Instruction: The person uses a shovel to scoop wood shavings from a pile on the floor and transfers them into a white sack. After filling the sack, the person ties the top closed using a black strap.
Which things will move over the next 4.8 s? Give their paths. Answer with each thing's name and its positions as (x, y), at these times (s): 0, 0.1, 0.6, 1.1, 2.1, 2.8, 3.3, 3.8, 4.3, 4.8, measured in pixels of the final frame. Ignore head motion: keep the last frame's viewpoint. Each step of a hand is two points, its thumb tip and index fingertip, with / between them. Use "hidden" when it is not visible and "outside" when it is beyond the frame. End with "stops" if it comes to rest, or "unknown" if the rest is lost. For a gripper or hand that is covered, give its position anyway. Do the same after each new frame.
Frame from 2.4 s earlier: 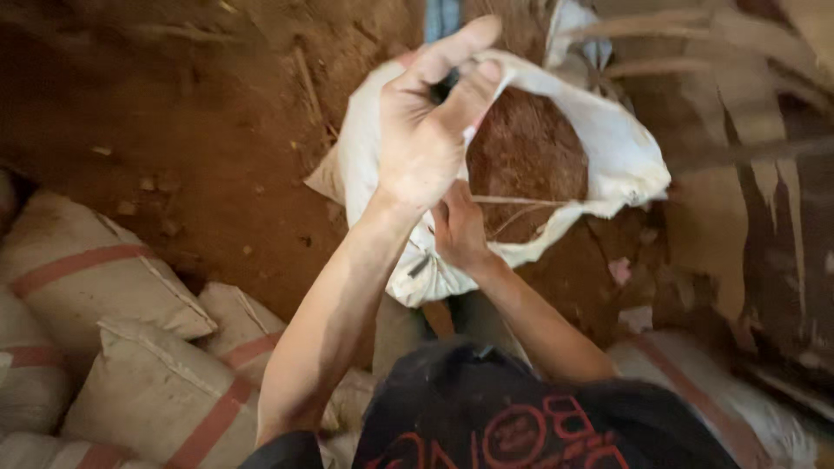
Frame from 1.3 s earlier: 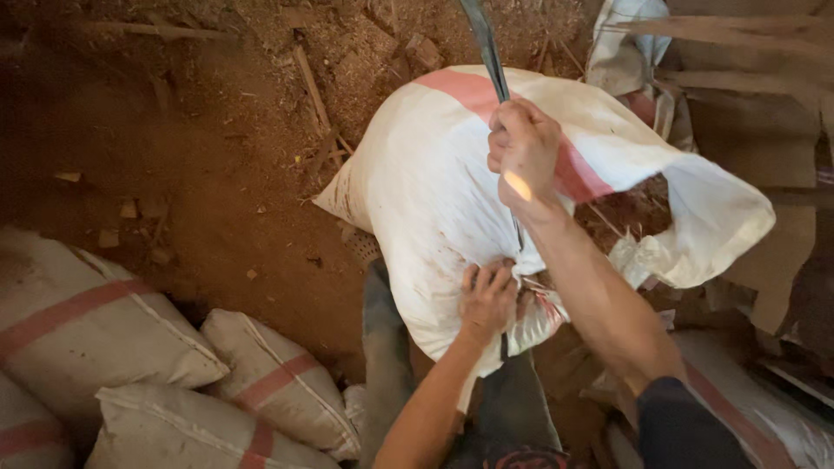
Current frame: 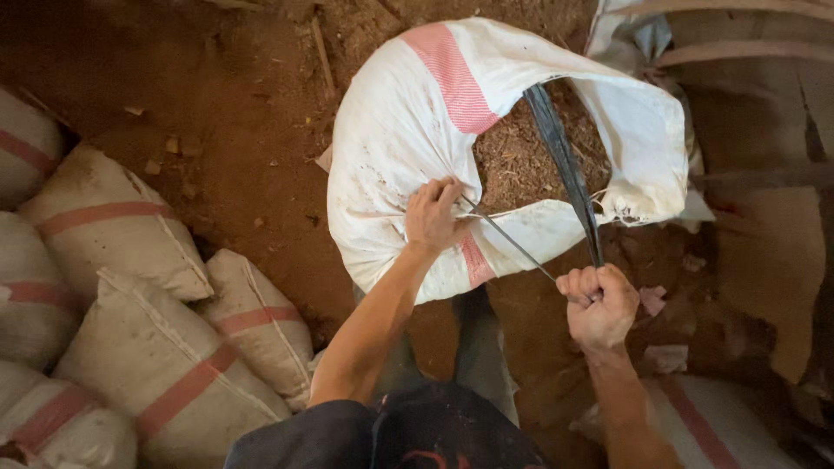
white sack with red stripe: (482, 159) (485, 156) (501, 184) (503, 168) (508, 162) (497, 169) (493, 165) (496, 164) (492, 163) (491, 160)
black strap: (589, 234) (585, 243) (601, 280) (611, 287) (598, 278) (564, 243) (556, 258) (549, 264) (521, 277) (555, 275)
left hand: (470, 218)/(460, 187) (470, 218)/(460, 190) (482, 238)/(479, 203) (546, 225)/(527, 224) (547, 262)/(526, 265) (534, 242)/(518, 244) (516, 275)/(518, 268) (527, 242)/(521, 236) (529, 252)/(531, 246) (539, 256)/(541, 245)
right hand: (604, 263)/(606, 292) (595, 279)/(599, 307) (598, 299)/(583, 314) (594, 293)/(582, 295) (582, 288)/(568, 286) (537, 252)/(530, 247) (521, 266)/(517, 255) (535, 261)/(526, 255) (534, 268)/(531, 258) (542, 263)/(526, 260)

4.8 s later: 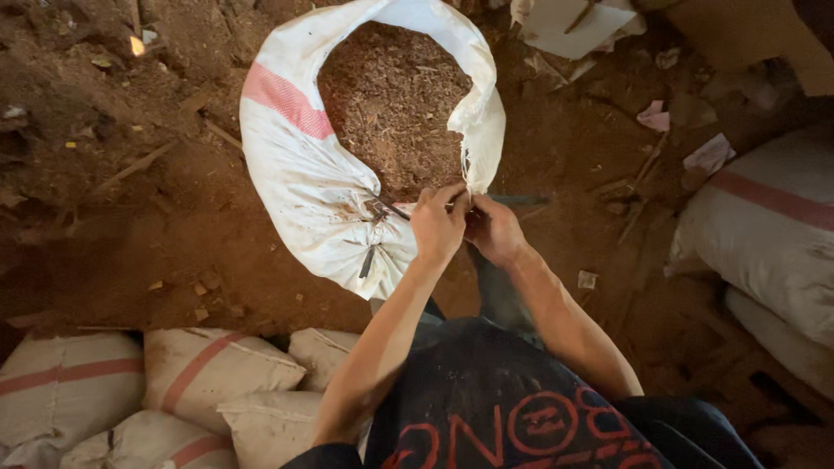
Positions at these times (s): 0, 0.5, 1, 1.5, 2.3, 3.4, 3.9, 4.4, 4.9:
white sack with red stripe: (371, 143) (383, 147) (384, 142) (369, 151) (339, 134) (379, 133) (350, 137) (399, 129) (387, 132)
black strap: (498, 201) (497, 192) (445, 185) (348, 113) (317, 96) (269, 64) (397, 24) (468, 62) (401, 104)
left hand: (464, 196)/(461, 186) (458, 204)/(449, 198) (423, 175)/(424, 169) (353, 126)/(354, 117) (322, 102)/(316, 94) (433, 231)/(428, 204) (393, 168)/(369, 161) (370, 103)/(362, 115) (371, 116)/(375, 118)
right hand: (480, 198)/(465, 204) (480, 197)/(461, 206) (483, 197)/(474, 194) (448, 185)/(451, 166) (376, 152)/(368, 133) (287, 64)/(295, 90) (401, 36)/(409, 70) (478, 76)/(480, 107) (411, 116)/(416, 139)

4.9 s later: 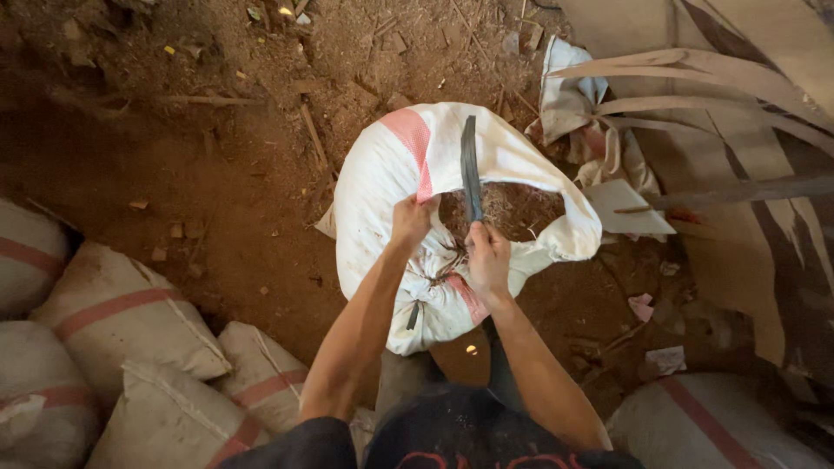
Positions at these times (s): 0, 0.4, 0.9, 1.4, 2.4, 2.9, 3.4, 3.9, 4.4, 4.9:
black strap: (474, 211) (466, 197) (462, 198) (459, 193) (460, 233) (464, 243) (462, 240) (456, 235) (457, 236) (426, 208)
left hand: (436, 199)/(437, 201) (433, 204)/(441, 203) (437, 195)/(446, 202) (446, 202)/(452, 202) (446, 227)/(445, 222) (433, 208)/(435, 204) (436, 212)/(437, 206) (434, 207)/(440, 211) (428, 210)/(432, 209) (405, 208)/(400, 204)
right hand: (478, 224)/(472, 245) (465, 211)/(456, 222) (458, 213)/(461, 212) (458, 212)/(462, 210) (444, 209)/(439, 214) (448, 214)/(440, 211) (449, 211)/(442, 208) (448, 212)/(443, 208) (447, 214)/(438, 211) (452, 208)/(448, 203)

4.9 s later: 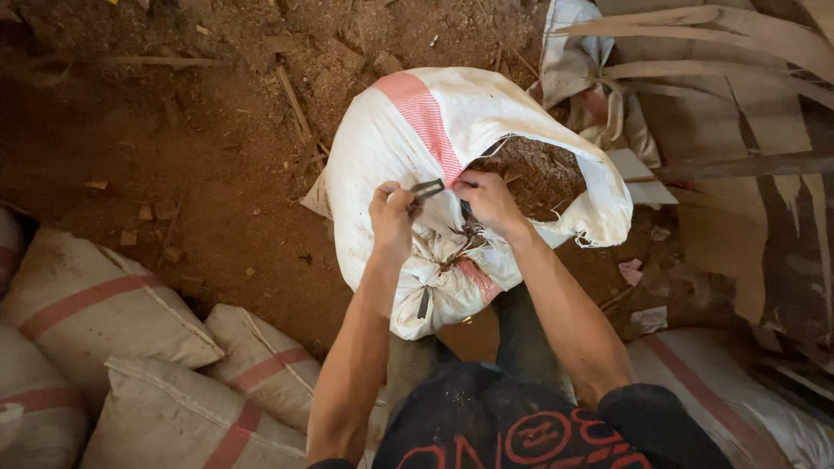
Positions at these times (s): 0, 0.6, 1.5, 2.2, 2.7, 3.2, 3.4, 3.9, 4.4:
white sack with red stripe: (459, 198) (455, 205) (453, 169) (442, 172) (458, 189) (450, 188) (432, 210) (417, 212) (415, 206)
black strap: (427, 189) (427, 177) (451, 102) (495, 109) (555, 221) (572, 228) (554, 243) (443, 184) (454, 164)
left hand: (405, 190)/(398, 184) (339, 80)/(398, 117) (493, 211)/(456, 180) (470, 192)/(458, 184) (465, 195)/(460, 189) (480, 183)/(452, 153) (487, 170)/(477, 139) (467, 184)/(453, 179) (456, 170)/(449, 161)
right hand: (455, 188)/(450, 182) (449, 207)/(449, 181) (460, 114)/(454, 130) (507, 127)/(504, 155) (560, 231)/(555, 248) (560, 241)/(546, 248) (537, 226)/(538, 233) (461, 187)/(463, 187) (472, 169)/(477, 157)

